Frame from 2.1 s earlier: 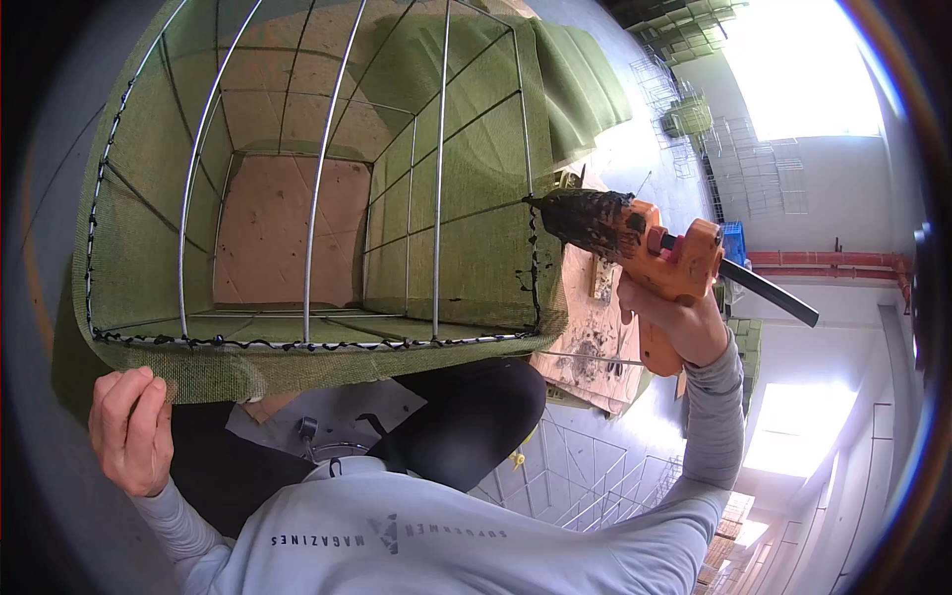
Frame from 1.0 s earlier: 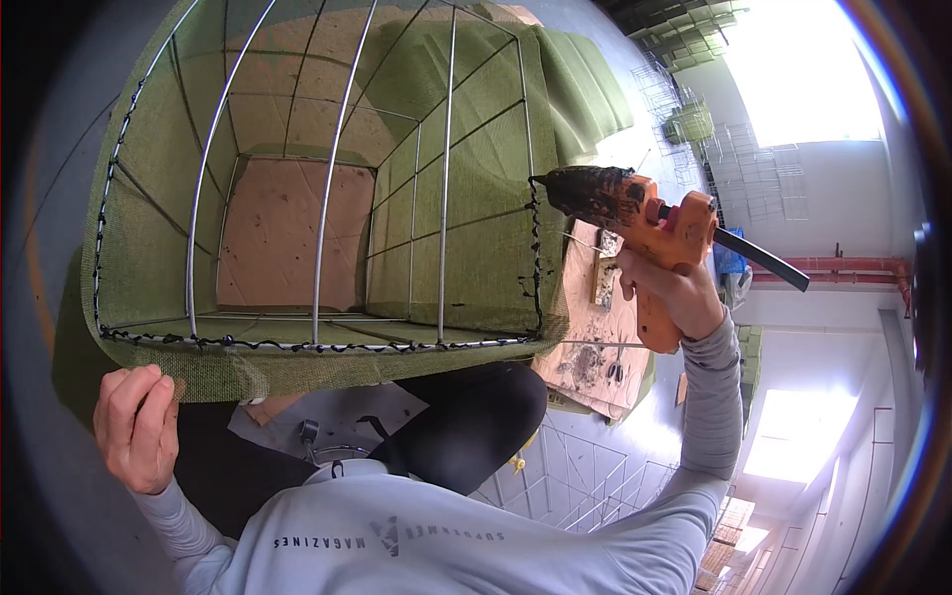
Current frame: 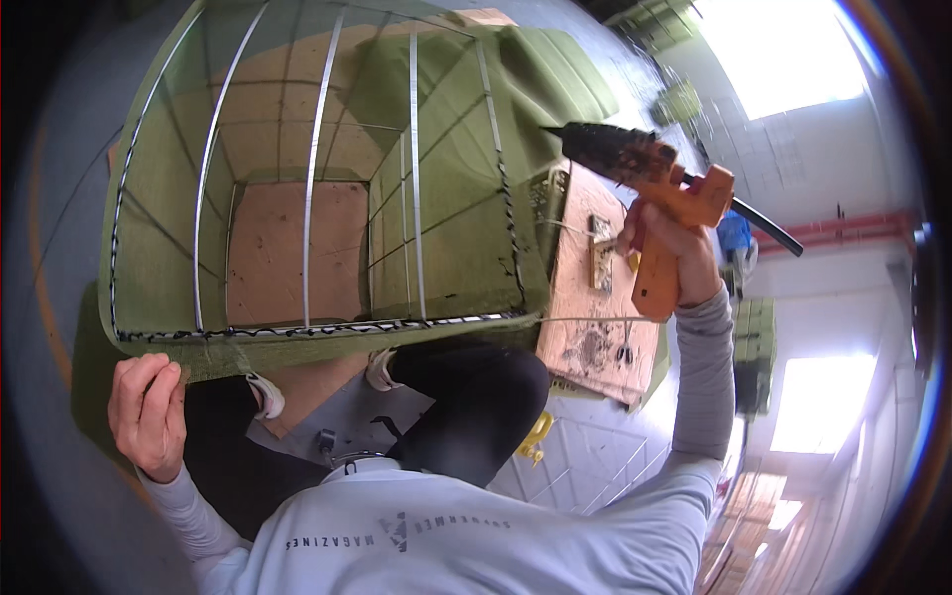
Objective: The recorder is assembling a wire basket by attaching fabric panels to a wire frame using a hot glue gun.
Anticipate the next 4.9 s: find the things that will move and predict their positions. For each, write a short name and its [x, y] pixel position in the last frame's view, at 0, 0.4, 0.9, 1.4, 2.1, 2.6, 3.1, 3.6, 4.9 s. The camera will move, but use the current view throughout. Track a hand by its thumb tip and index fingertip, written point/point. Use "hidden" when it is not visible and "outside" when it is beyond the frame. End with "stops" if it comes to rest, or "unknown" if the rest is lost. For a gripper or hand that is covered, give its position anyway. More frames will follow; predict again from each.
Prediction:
orange hot glue gun: [657, 181] [651, 320] [600, 283] stops
wire basket covered in green fabric: [320, 193] [325, 179] [309, 187] [307, 209] [315, 199] [311, 222] [311, 222] [306, 233] [314, 221]
left hand: [177, 374]/[170, 367] [151, 329]/[145, 323] [144, 316]/[138, 310] [133, 302]/[127, 290] [152, 357]/[146, 346] [499, 478]/[510, 349] [395, 428]/[405, 387] [322, 329]/[340, 293] [315, 306]/[306, 302]
right hand: [650, 211]/[635, 203] [652, 310]/[640, 303] [596, 288]/[588, 291] [539, 455]/[525, 467] [586, 413]/[580, 414] [484, 449]/[446, 368] [409, 414]/[422, 361] [367, 333]/[359, 295] [354, 307]/[342, 288]

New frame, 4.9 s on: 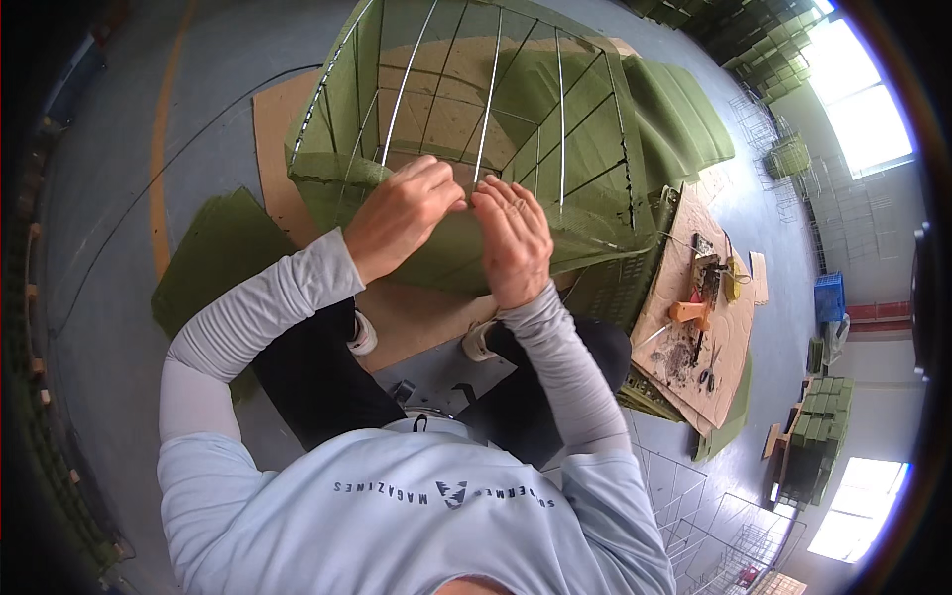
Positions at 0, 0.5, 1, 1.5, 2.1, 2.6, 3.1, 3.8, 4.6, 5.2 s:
wire basket covered in green fabric: [473, 141] [477, 149] [472, 137] [509, 133] [522, 142] [514, 139] [522, 132] [509, 148] [518, 146] [526, 147]
left hand: [457, 207]/[452, 199] [451, 163]/[455, 154] [401, 204]/[405, 188] [515, 204]/[510, 199] [456, 213]/[447, 207] [402, 229]/[413, 212] [436, 221]/[428, 217] [433, 266]/[441, 247] [464, 240]/[487, 212] [461, 154]/[479, 137]
right hand: [488, 218]/[485, 196] [504, 198]/[504, 188] [444, 204]/[440, 193] [536, 191]/[531, 174] [522, 187]/[524, 191] [451, 223]/[455, 195] [448, 218]/[476, 218] [472, 217]/[477, 220] [494, 248]/[499, 235] [457, 220]/[485, 171]

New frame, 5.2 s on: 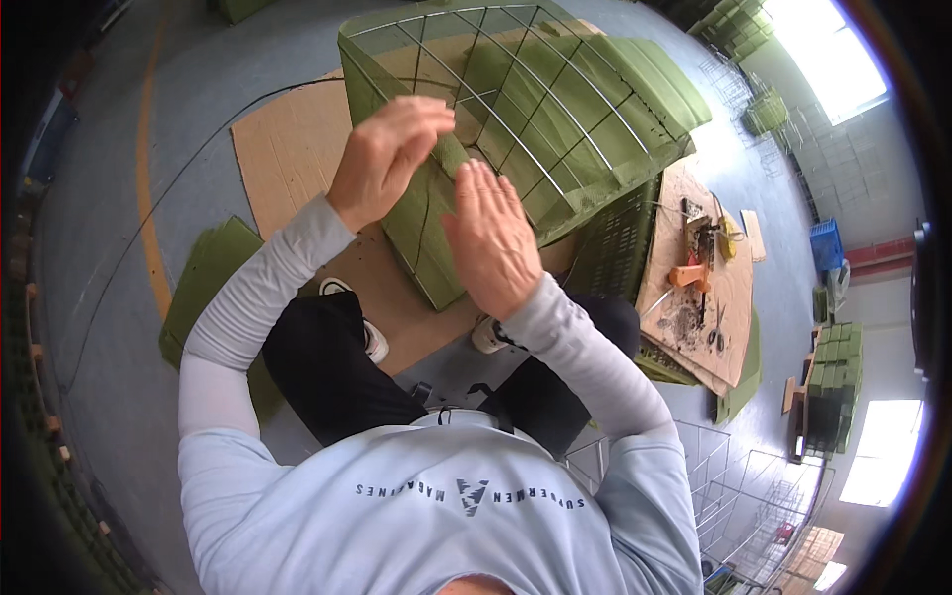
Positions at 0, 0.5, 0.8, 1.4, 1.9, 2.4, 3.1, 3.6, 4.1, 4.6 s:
wire basket covered in green fabric: [509, 137] [492, 129] [502, 133] [498, 131] [507, 133] [499, 134] [499, 132] [484, 126] [473, 134] [473, 147]
left hand: [449, 151]/[463, 133] [475, 166]/[418, 181] [413, 81]/[436, 99] [408, 107]/[419, 118] [434, 161]/[421, 150] [432, 148]/[411, 151] [450, 143]/[413, 153] [428, 196]/[423, 168] [362, 188]/[365, 173] [428, 226]/[428, 210]
right hand: [454, 214]/[474, 164] [430, 212]/[458, 203] [404, 179]/[440, 128] [403, 158]/[422, 172] [422, 192]/[448, 187] [460, 214]/[486, 218] [461, 238]/[483, 221] [472, 169]/[470, 149] [431, 179]/[437, 168] [501, 216]/[500, 197]

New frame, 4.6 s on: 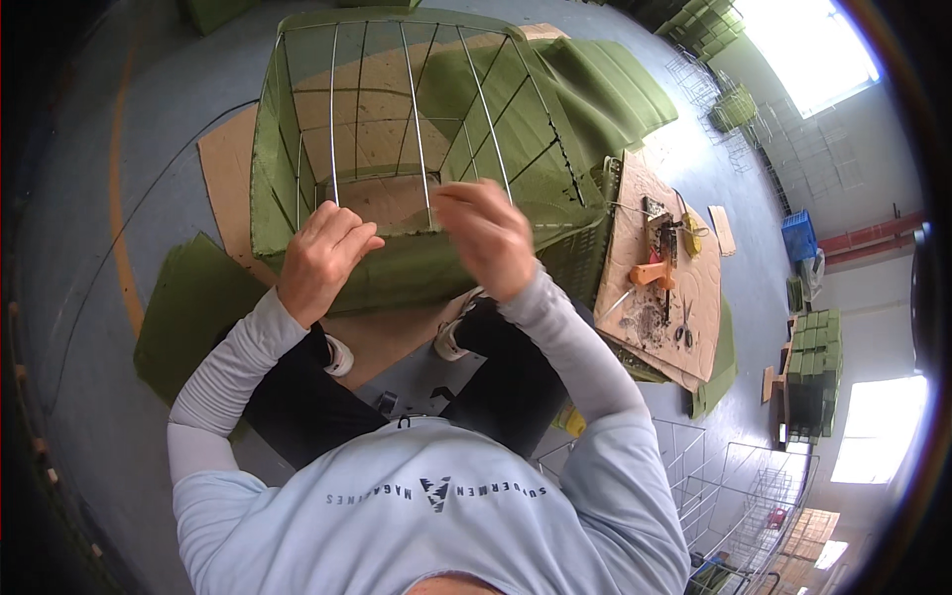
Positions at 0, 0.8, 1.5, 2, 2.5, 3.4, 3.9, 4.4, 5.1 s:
wire basket covered in green fabric: [416, 156] [386, 129] [362, 122] [364, 114] [372, 135] [374, 175] stops
left hand: [376, 237]/[373, 220] [345, 171]/[346, 155] [430, 204]/[440, 190] [446, 196]/[437, 191] [457, 216]/[472, 197] [406, 289]/[421, 249] [400, 263]/[385, 263] [394, 273]/[381, 280] [427, 303]/[422, 291]
right hand: [445, 224]/[442, 206] [362, 172]/[373, 173] [501, 232]/[493, 215] [476, 204]/[469, 195] [510, 222]/[510, 200] [489, 232]/[484, 191] [471, 253]/[464, 218] [452, 297]/[439, 277] [443, 287]/[431, 283]

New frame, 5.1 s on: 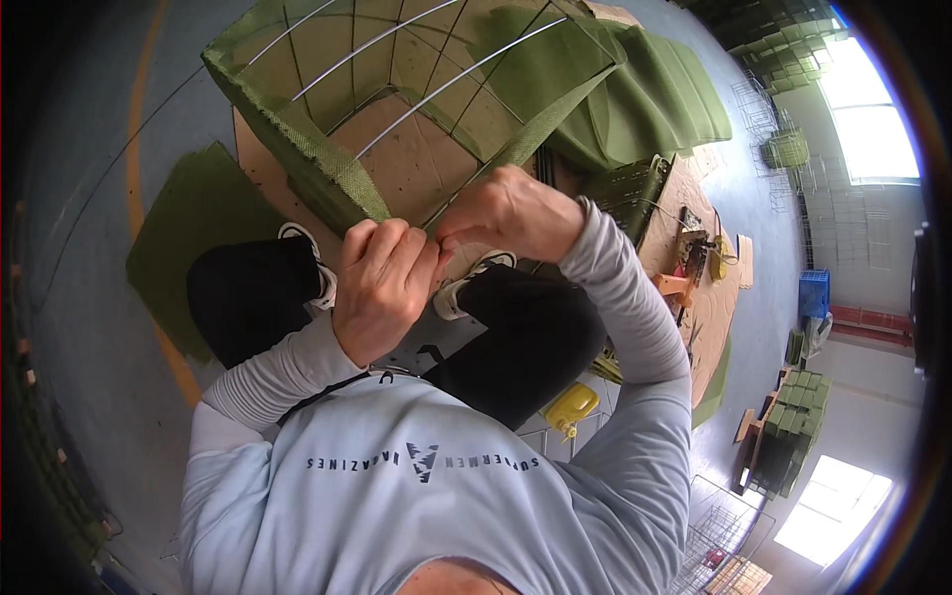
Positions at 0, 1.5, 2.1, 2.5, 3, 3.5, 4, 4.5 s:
wire basket covered in green fabric: [405, 104] [390, 109] [403, 104] [399, 100] [391, 114] [385, 127] [399, 115] [384, 108]
left hand: [434, 261]/[432, 247] [361, 265]/[356, 253] [397, 242]/[405, 215] [406, 217]/[393, 225] [388, 245]/[392, 226] [362, 269]/[362, 236] [364, 243]/[363, 221] [360, 267]/[344, 254]
right hand: [456, 248]/[443, 240] [385, 240]/[400, 218] [458, 207]/[455, 180] [446, 177]/[467, 186] [405, 221]/[418, 217] [455, 207]/[456, 173] [411, 145]/[443, 173] [457, 159]/[472, 166]

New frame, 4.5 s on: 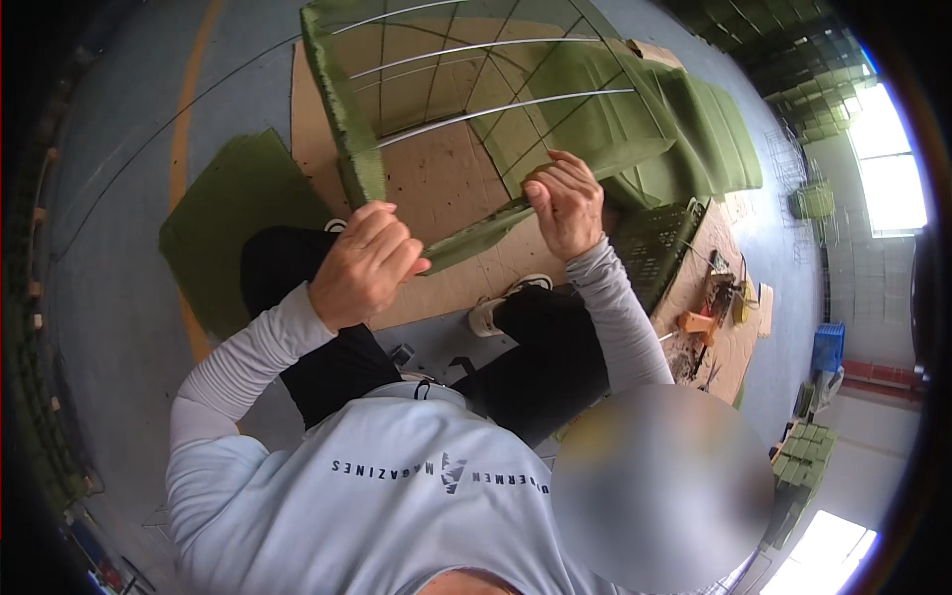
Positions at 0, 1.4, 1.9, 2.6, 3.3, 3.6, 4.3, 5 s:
wire basket covered in green fabric: [473, 119] [516, 128] [492, 123] [499, 117] [495, 108] [507, 108] [516, 126] [501, 125]
left hand: [430, 263]/[418, 248] [570, 252]/[533, 221] [513, 265]/[506, 168] [501, 206]/[494, 149] [442, 94]/[426, 62] [465, 100]/[400, 108] [477, 161]/[470, 127] [486, 168]/[478, 133]
right hand: [531, 177]/[540, 186] [506, 263]/[535, 248] [502, 249]/[519, 227] [446, 233]/[510, 149] [447, 239]/[495, 141] [429, 192]/[494, 118] [638, 160]/[640, 189] [618, 185]/[633, 222]

